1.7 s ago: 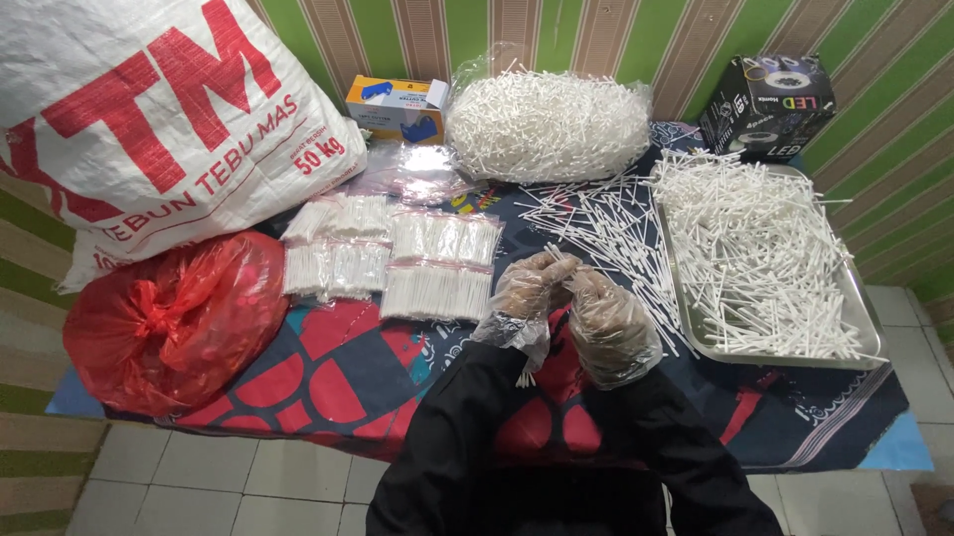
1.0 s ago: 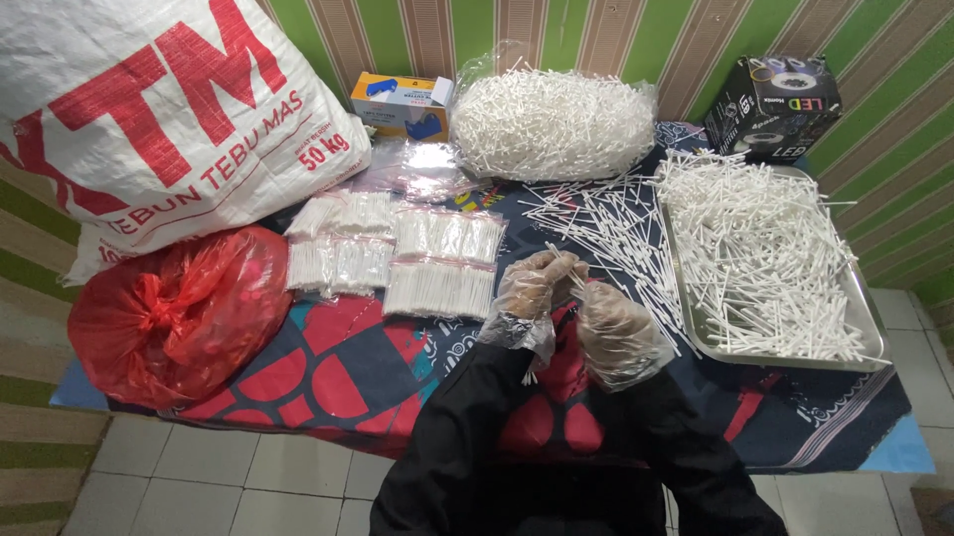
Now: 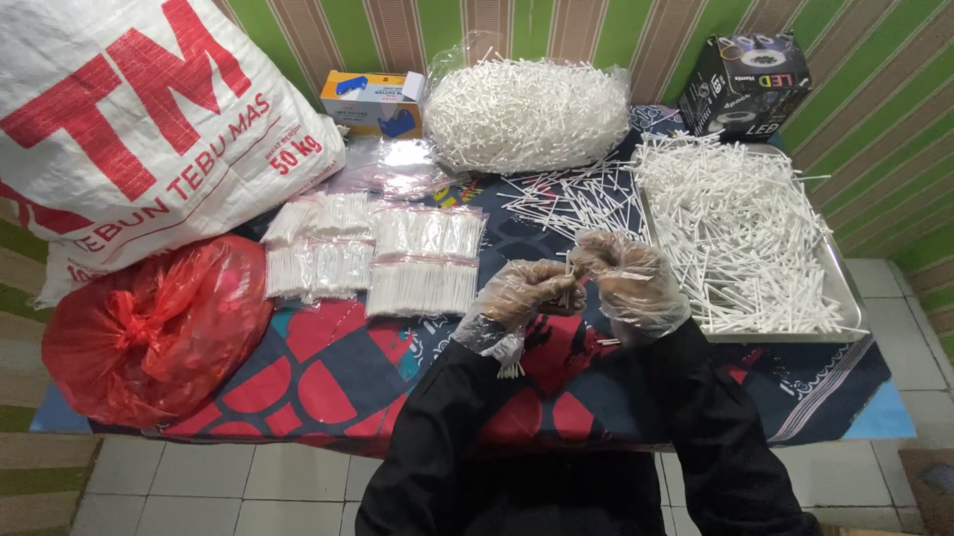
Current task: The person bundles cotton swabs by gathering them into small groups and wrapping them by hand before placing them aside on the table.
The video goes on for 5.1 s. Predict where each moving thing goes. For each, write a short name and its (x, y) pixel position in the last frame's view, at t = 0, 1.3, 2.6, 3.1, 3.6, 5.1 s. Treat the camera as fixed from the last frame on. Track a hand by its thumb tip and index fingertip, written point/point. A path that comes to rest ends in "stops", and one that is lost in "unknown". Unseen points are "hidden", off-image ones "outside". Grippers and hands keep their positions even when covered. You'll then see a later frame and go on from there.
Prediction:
small bunch of white cotton swabs: (574, 277) (558, 268) (553, 262) (530, 250) (545, 258) (540, 247)
left hand: (579, 280)/(583, 274) (565, 270)/(566, 270) (562, 266)/(565, 263) (532, 239)/(540, 238) (556, 250)/(555, 248) (551, 244)/(552, 243)
right hand: (563, 271)/(574, 238) (551, 248)/(561, 238) (570, 244)/(573, 240) (557, 260)/(559, 261) (564, 275)/(567, 247) (571, 253)/(571, 260)

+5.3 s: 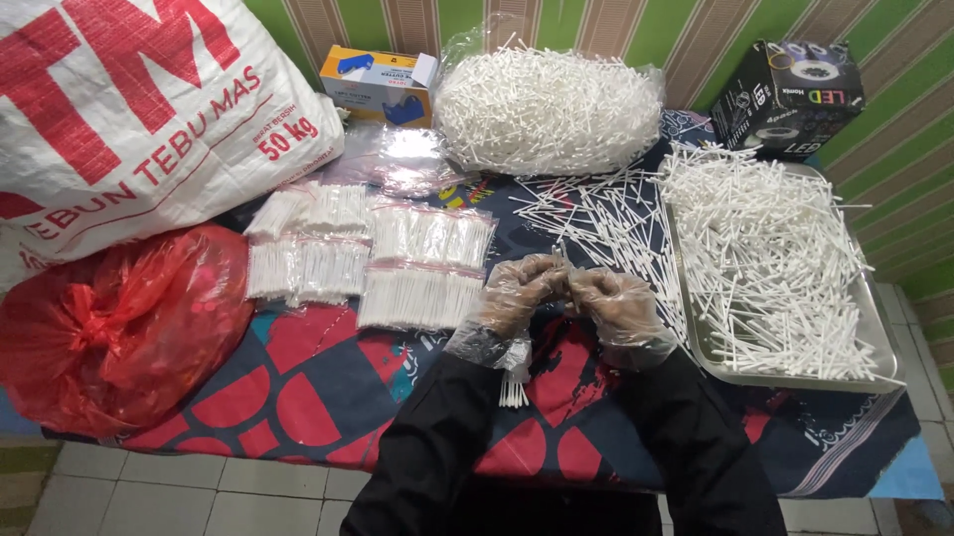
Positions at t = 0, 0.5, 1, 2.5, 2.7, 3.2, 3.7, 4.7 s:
small bunch of white cotton swabs: (563, 268) (559, 272) (556, 270) (572, 284) (572, 285) (534, 255) (526, 254) (539, 267)
single white cotton swab: hidden hidden hidden (553, 333) (553, 333) (553, 333) (544, 323) (562, 301)
left hand: (571, 271)/(571, 262) (571, 275)/(564, 261) (566, 274)/(558, 263) (584, 284)/(571, 285) (581, 283)/(570, 285) (554, 254)/(548, 243) (540, 252)/(535, 241) (554, 269)/(548, 256)
right hand: (549, 286)/(558, 282) (547, 287)/(559, 284) (558, 283)/(567, 283) (582, 268)/(583, 255) (585, 291)/(577, 266) (560, 322)/(565, 307) (540, 335)/(548, 323) (562, 275)/(560, 267)

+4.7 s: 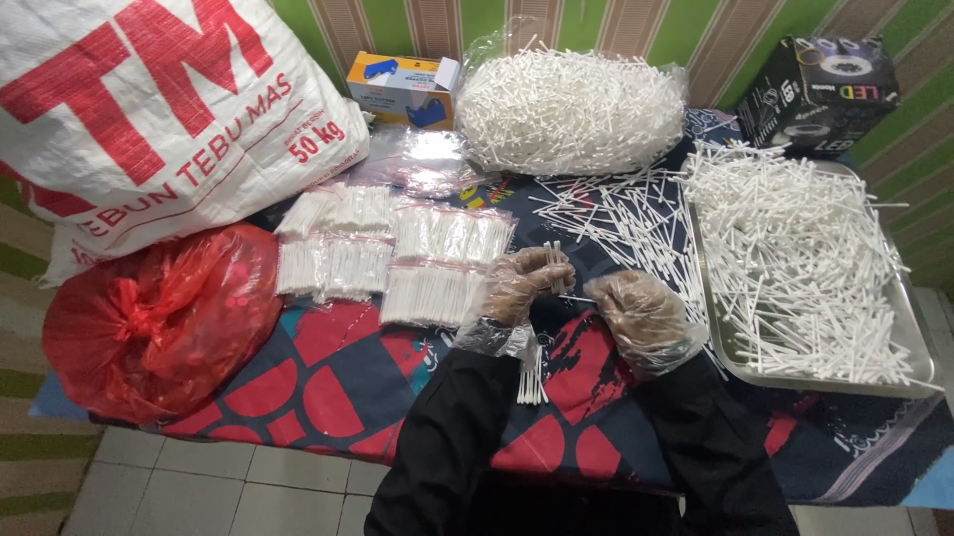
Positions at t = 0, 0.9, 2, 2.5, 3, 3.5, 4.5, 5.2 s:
small bunch of white cotton swabs: (556, 265) (560, 266) (559, 260) (560, 263) (581, 276) (598, 287) (588, 280) (580, 292)
single white cotton swab: (578, 299) (588, 300) (576, 309) (590, 283) hidden hidden hidden hidden
left hand: (571, 268)/(565, 255) (578, 265)/(573, 253) (573, 257)/(567, 247) (574, 261)/(568, 253) (588, 274)/(587, 263) (612, 293)/(610, 283) (609, 295)/(605, 283) (593, 300)/(593, 273)
right hand: (579, 273)/(577, 266) (607, 305)/(623, 269) (588, 306)/(595, 296) (596, 286)/(595, 283) (600, 274)/(600, 267) (607, 282)/(609, 259) (603, 285)/(601, 252) (602, 294)/(586, 275)

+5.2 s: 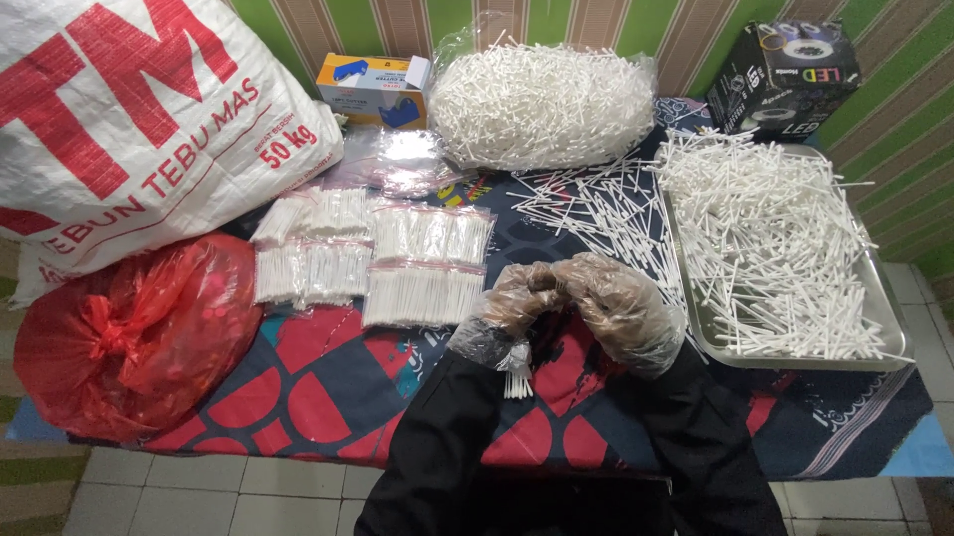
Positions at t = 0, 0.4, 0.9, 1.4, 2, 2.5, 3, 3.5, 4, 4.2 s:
small bunch of white cotton swabs: (558, 286) (563, 285) (547, 326) (548, 372) (523, 366) (520, 371) (520, 371) hidden hidden hidden
left hand: (572, 293)/(571, 266) (565, 295)/(562, 246) (538, 263)/(592, 305) (523, 349)/(515, 322) (510, 402)/(501, 374) (507, 403)/(488, 364) (499, 402)/(488, 370) (494, 334)/(485, 325) (583, 278)/(601, 252) (582, 285)/(601, 251)
right hand: (578, 287)/(561, 268) (564, 290)/(572, 262) (540, 321)/(542, 318) (530, 339)/(552, 358) (517, 344)/(518, 324) (536, 374)/(537, 363) (558, 372)/(562, 379) (612, 282)/(623, 303) (620, 246)/(623, 258) (632, 245)/(633, 254)

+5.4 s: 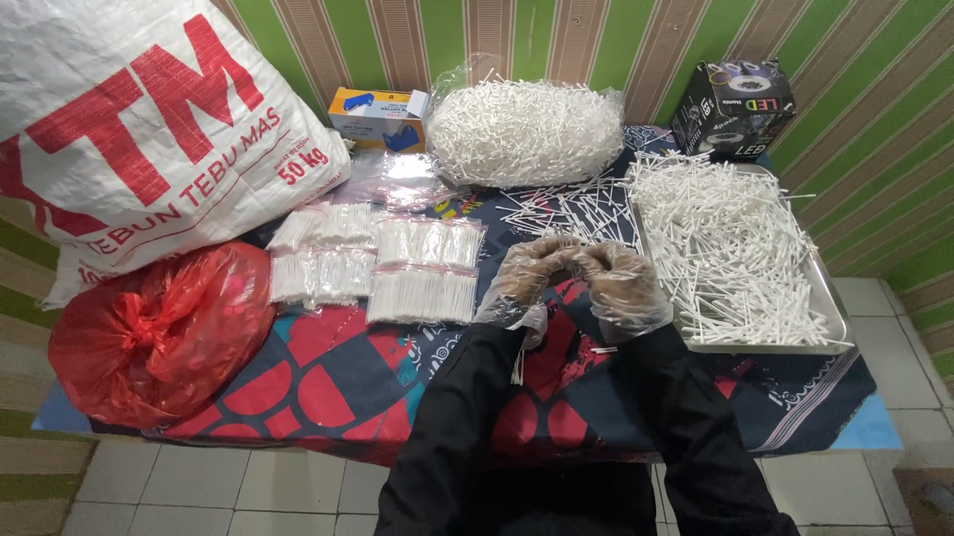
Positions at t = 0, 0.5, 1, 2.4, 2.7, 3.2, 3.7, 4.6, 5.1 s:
small bunch of white cotton swabs: (577, 259) (576, 265) (570, 285) (546, 285) (552, 294) (556, 284) stops
left hand: (579, 249)/(578, 240) (589, 258)/(586, 250) (571, 277)/(575, 273) (558, 290)/(554, 281) (567, 298)/(564, 287) (568, 287)/(567, 285) (566, 293)/(568, 287) (566, 294)/(563, 267) (566, 292)/(568, 259)
right hand: (561, 252)/(575, 248) (554, 260)/(559, 250) (586, 270)/(573, 243) (562, 295)/(567, 298) (555, 293)/(558, 289) (576, 292)/(576, 264) (579, 289)/(584, 238) (577, 277)/(580, 265) (560, 283)/(575, 248)

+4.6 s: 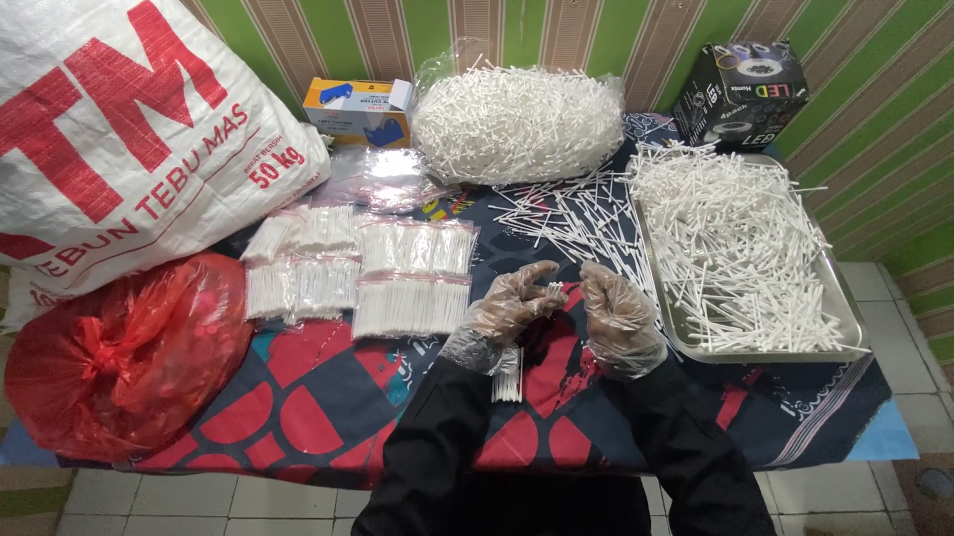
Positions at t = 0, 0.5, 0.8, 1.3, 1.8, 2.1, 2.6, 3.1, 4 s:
small bunch of white cotton swabs: (556, 292) (558, 293) (558, 294) (559, 293) (558, 290) (552, 287) (551, 301) (560, 330) (517, 361)
left hand: (565, 302)/(561, 272) (565, 302)/(566, 264) (565, 306)/(566, 268) (567, 307)/(568, 272) (562, 300)/(561, 269) (560, 297)/(554, 262) (565, 316)/(575, 272) (529, 333)/(547, 302) (488, 388)/(489, 356)
right hand: (576, 285)/(579, 271) (558, 294)/(573, 255) (556, 288)/(572, 258) (564, 288)/(558, 271) (560, 281)/(566, 280) (602, 274)/(624, 253) (550, 282)/(553, 276) (557, 307)/(562, 314) (525, 357)/(524, 336)

